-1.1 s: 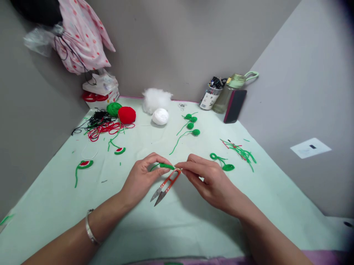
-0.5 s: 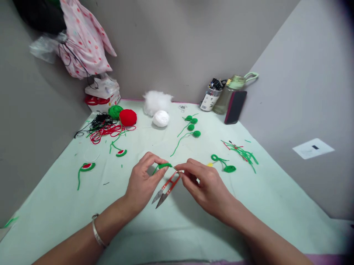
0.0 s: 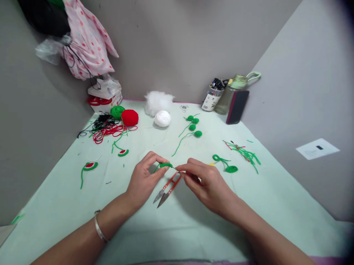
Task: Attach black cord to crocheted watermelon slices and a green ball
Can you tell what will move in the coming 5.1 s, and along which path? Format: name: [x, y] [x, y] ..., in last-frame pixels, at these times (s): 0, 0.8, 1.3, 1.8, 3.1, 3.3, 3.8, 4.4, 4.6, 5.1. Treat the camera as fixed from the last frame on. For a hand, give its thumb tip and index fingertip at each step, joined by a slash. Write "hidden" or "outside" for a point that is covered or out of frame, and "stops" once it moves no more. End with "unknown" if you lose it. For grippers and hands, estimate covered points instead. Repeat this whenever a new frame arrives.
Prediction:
crocheted watermelon slice: [165, 166] [171, 173] [173, 173] [173, 183] [172, 170] [171, 168] [171, 166] [169, 166] [165, 161] [167, 166]
orange thread snips: [168, 188] [168, 188] [168, 188] [168, 188] [168, 188] [168, 188] [168, 188] [168, 188] [174, 202] [184, 160]
left hand: [167, 166]/[168, 166] [174, 175]/[174, 176] [176, 173]/[175, 174] [182, 191]/[179, 191] [175, 170]/[174, 171] [174, 170]/[173, 169] [173, 167]/[169, 167] [170, 163]/[168, 162] [167, 160]/[164, 156] [168, 162]/[169, 159]
right hand: [186, 174]/[175, 173] [182, 174]/[179, 178] [180, 170]/[175, 170] [176, 182]/[178, 187] [189, 156]/[184, 158] [178, 169]/[176, 169] [180, 165]/[180, 170] [179, 170]/[180, 175] [181, 202]/[178, 194] [188, 166]/[185, 166]

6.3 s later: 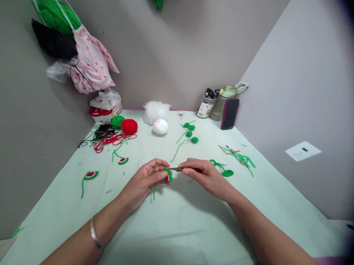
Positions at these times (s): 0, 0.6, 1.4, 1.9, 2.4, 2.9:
crocheted watermelon slice: [168, 175] [165, 168] [157, 164] [157, 163] [156, 169] [156, 169]
orange thread snips: [180, 169] [175, 205] [171, 212] [172, 208] [168, 212] [171, 208]
left hand: [169, 171]/[169, 167] [164, 170]/[162, 164] [158, 163]/[156, 163] [156, 162]/[156, 161] [157, 162]/[155, 159] [145, 154]/[146, 152]
right hand: [182, 169]/[178, 172] [174, 176]/[172, 173] [170, 201]/[169, 203] [171, 193]/[169, 196] [166, 204]/[167, 209] [164, 193]/[163, 199]

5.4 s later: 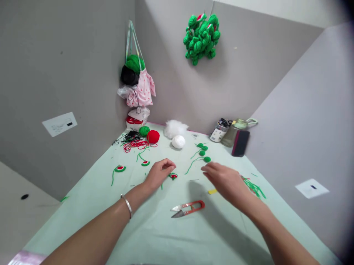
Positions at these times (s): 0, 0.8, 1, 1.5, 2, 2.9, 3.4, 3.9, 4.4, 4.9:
metal yarn needle: [195, 180] [184, 169] [181, 166] hidden hidden hidden hidden hidden [209, 187] [209, 187]
black cord strand: hidden hidden hidden hidden hidden hidden hidden hidden [197, 157] [179, 169]
tangled black yarn bundle: [131, 137] [131, 137] [131, 137] [131, 137] [133, 133] [149, 105] [138, 137] stops
left hand: [175, 168]/[175, 169] [184, 170]/[184, 172] [180, 165]/[179, 171] [137, 127]/[137, 126] [135, 123]/[135, 123] [143, 98]/[146, 99] [132, 135]/[129, 133] unknown
right hand: [204, 175]/[201, 175] [186, 170]/[185, 171] [181, 168]/[181, 169] [176, 158]/[175, 160] [197, 174]/[195, 178] [174, 153]/[171, 156] [176, 160]/[174, 164] [189, 158]/[186, 161] [197, 162]/[191, 164] [198, 170]/[198, 177]

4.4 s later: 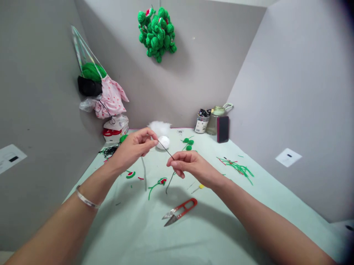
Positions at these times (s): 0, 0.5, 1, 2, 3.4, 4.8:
metal yarn needle: [191, 185] [191, 185] hidden hidden [177, 177] [176, 177]
black cord strand: [172, 159] [161, 174] [146, 174] [146, 174] [149, 176] [151, 179]
left hand: [158, 143]/[156, 144] [150, 167]/[148, 165] [175, 175]/[181, 182] [171, 177]/[176, 172] [172, 185]/[179, 179] [172, 184]/[179, 172]
right hand: [172, 164]/[168, 167] [180, 170]/[182, 176] [179, 176]/[180, 184] [192, 179]/[190, 182] [179, 178]/[175, 180] [177, 179]/[176, 184]

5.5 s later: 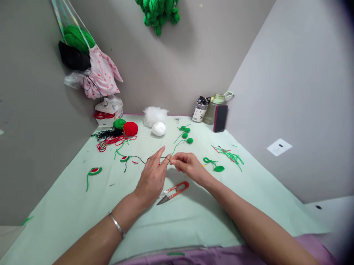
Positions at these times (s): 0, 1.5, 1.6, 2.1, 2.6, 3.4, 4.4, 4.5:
black cord strand: [144, 162] [140, 159] [140, 160] [140, 160] [140, 159] [141, 160] [167, 160] [168, 160]
left hand: [164, 167]/[172, 157] [166, 162]/[164, 164] [165, 162]/[165, 164] [165, 162]/[163, 165] [165, 161]/[165, 162] [164, 164]/[164, 164] [164, 165]/[163, 167] [164, 166]/[163, 167]
right hand: [170, 163]/[171, 168] [170, 164]/[168, 167] [170, 164]/[167, 167] [171, 164]/[168, 167] [171, 165]/[168, 167] [171, 164]/[168, 166] [176, 158]/[174, 160] [177, 157]/[175, 159]

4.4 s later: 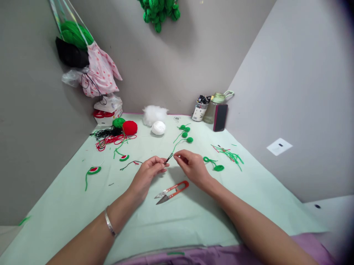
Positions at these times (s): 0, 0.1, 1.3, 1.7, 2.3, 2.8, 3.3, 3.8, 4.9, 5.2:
metal yarn needle: [167, 161] [167, 162] [162, 156] [161, 155] [173, 166] [172, 164] [172, 166] [173, 167] [178, 158] [199, 145]
black cord strand: [168, 159] [168, 159] [172, 164] [176, 178] [180, 179] [180, 178] [180, 179] [177, 178] [170, 184] [184, 161]
left hand: [165, 164]/[164, 166] [165, 165]/[163, 167] [163, 157]/[161, 160] [156, 155]/[154, 157] [172, 169]/[172, 171] [170, 166]/[171, 170] [171, 168]/[171, 172] [170, 166]/[170, 169] [175, 169]/[180, 181] [172, 167]/[177, 178]
right hand: [177, 157]/[174, 159] [177, 156]/[176, 158] [179, 154]/[179, 158] [178, 154]/[180, 159] [175, 157]/[177, 162] [174, 157]/[174, 165] [171, 162]/[173, 165] [173, 161]/[175, 165] [177, 158]/[176, 163] [199, 136]/[201, 141]

